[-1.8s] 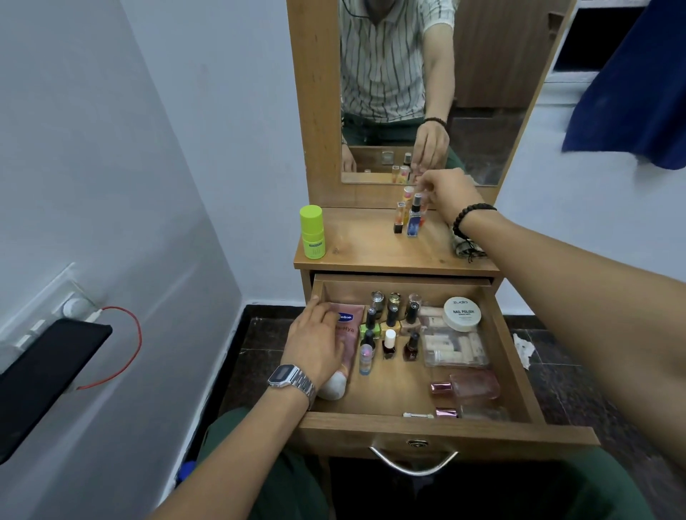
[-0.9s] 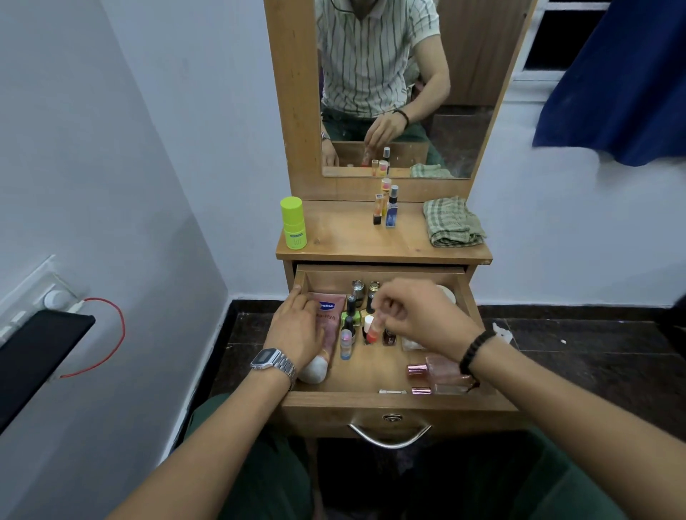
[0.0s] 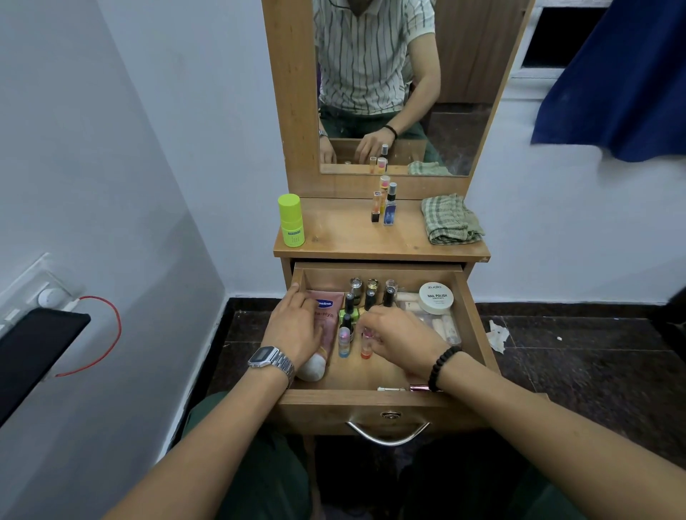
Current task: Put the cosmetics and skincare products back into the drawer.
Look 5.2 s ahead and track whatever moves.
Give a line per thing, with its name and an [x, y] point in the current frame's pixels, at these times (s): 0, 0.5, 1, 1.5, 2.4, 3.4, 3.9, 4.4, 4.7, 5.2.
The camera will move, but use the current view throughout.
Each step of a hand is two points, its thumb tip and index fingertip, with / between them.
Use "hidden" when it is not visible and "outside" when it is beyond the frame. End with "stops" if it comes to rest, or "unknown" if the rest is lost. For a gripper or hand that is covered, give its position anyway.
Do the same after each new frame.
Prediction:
yellow lip balm tube: [384, 193] [384, 193] [384, 193] [398, 189] [391, 341] stops
small blue spray bottle: [390, 206] [390, 206] [390, 206] [390, 206] [390, 206] [390, 206] [403, 208] [356, 339] [346, 359] [344, 363]
right hand: [371, 337]/[359, 330] [366, 288]/[362, 281] [400, 169]/[379, 172] [412, 176]/[402, 177] [395, 330]/[384, 324] [406, 193]/[392, 172] [413, 190]/[409, 189] [362, 322]/[353, 317] [353, 342]/[354, 344] [342, 346]/[338, 341]

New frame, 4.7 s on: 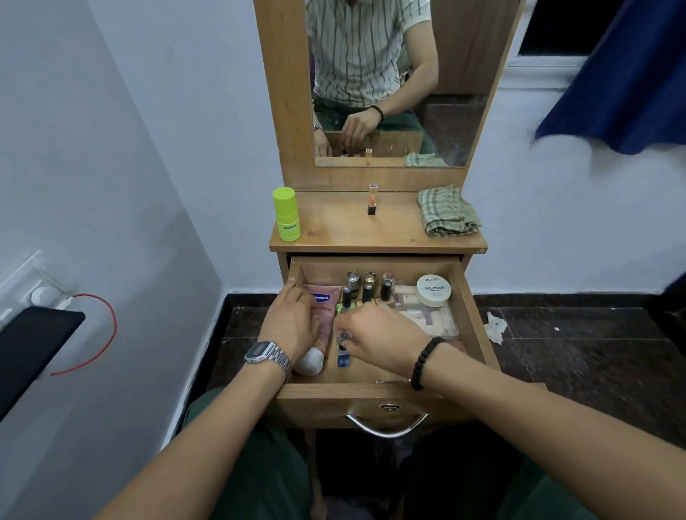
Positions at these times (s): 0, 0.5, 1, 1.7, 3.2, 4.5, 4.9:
orange lipstick with black base: [372, 199] [372, 199] [372, 199] [367, 243] [358, 361] stops
right hand: [350, 335]/[351, 337] [340, 339]/[336, 335] [382, 193]/[364, 172] [371, 232]/[364, 234] [369, 350]/[352, 355] [285, 237]/[297, 199] [285, 233]/[295, 219]

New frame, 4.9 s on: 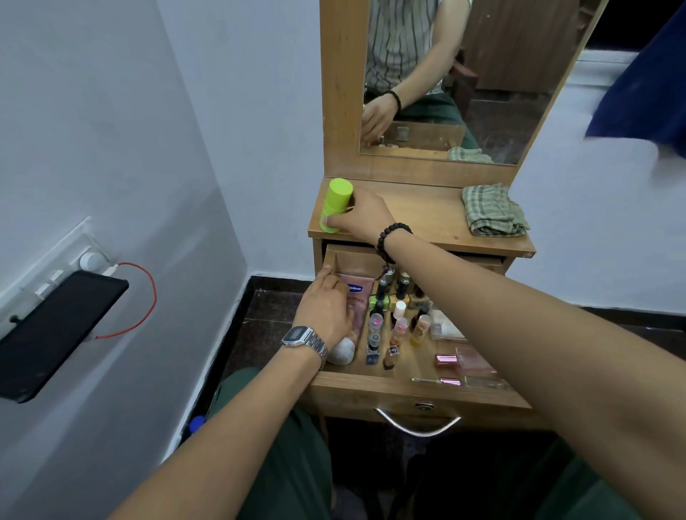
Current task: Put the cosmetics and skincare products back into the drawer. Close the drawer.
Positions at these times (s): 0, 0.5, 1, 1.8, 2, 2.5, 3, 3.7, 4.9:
lime green bottle: [336, 205] [421, 271] [427, 350] [447, 364] [447, 364] [447, 364] [447, 364] [447, 364] hidden
wooden drawer with metal handle: [419, 343] [419, 343] [419, 343] [419, 343] [419, 343] [422, 339] [421, 312] [414, 281] [409, 277]
left hand: [352, 296]/[348, 279] [348, 299]/[345, 282] [354, 298]/[350, 278] [348, 303]/[350, 298] [378, 344]/[370, 312] [378, 387]/[368, 333] [375, 337]/[367, 287] [366, 281]/[370, 235] [369, 265]/[368, 239]
right hand: [328, 220]/[338, 206] [412, 289]/[416, 261] [425, 359]/[420, 326] [448, 363]/[450, 333] [464, 403]/[468, 341] [455, 389]/[475, 340] [450, 341]/[470, 282] [442, 286]/[461, 231] [455, 276]/[458, 244]

